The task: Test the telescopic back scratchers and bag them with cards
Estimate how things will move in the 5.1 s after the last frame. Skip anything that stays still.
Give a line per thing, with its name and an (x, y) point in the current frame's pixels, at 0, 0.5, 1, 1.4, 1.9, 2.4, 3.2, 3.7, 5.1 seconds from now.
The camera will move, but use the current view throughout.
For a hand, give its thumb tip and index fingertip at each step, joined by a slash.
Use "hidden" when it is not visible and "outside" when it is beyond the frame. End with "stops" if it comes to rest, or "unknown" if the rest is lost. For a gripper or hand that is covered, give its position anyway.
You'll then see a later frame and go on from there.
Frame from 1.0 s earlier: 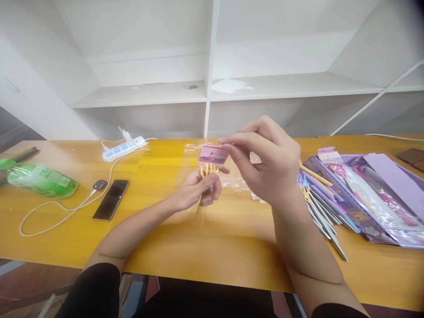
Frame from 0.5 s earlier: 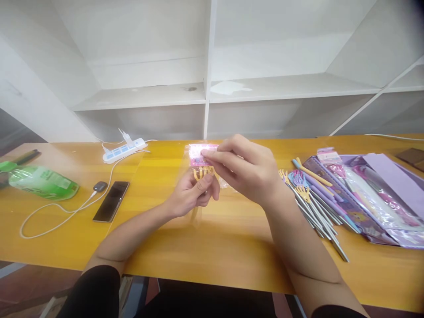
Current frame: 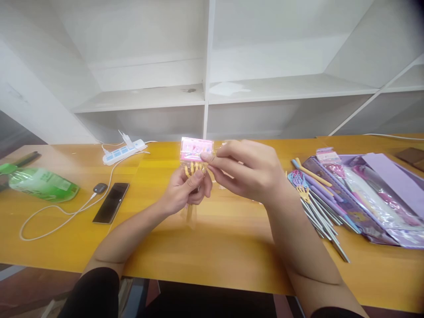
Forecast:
yellow-claw telescopic back scratcher in clear bag with pink card: (194, 179) (200, 182) (204, 184) (205, 183) (207, 185) (172, 167) (382, 159) hidden (394, 195)
left hand: (199, 170)/(206, 193) (210, 177)/(211, 201) (218, 183)/(214, 203) (217, 181)/(211, 203) (220, 183)/(213, 204) (176, 144)/(185, 148) (224, 180)/(228, 176) (228, 183)/(233, 182) (233, 197)/(235, 206)
right hand: (214, 169)/(208, 165) (212, 157)/(208, 145) (198, 165)/(208, 161) (212, 145)/(212, 163) (198, 168)/(224, 168) (188, 191)/(194, 194) (356, 175)/(356, 163) unknown

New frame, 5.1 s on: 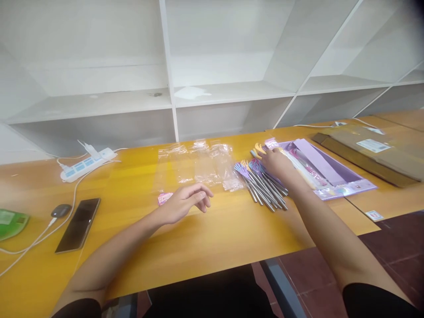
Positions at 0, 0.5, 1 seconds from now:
left hand: (206, 191)/(210, 199) (201, 186)/(204, 189) (192, 173)/(193, 180)

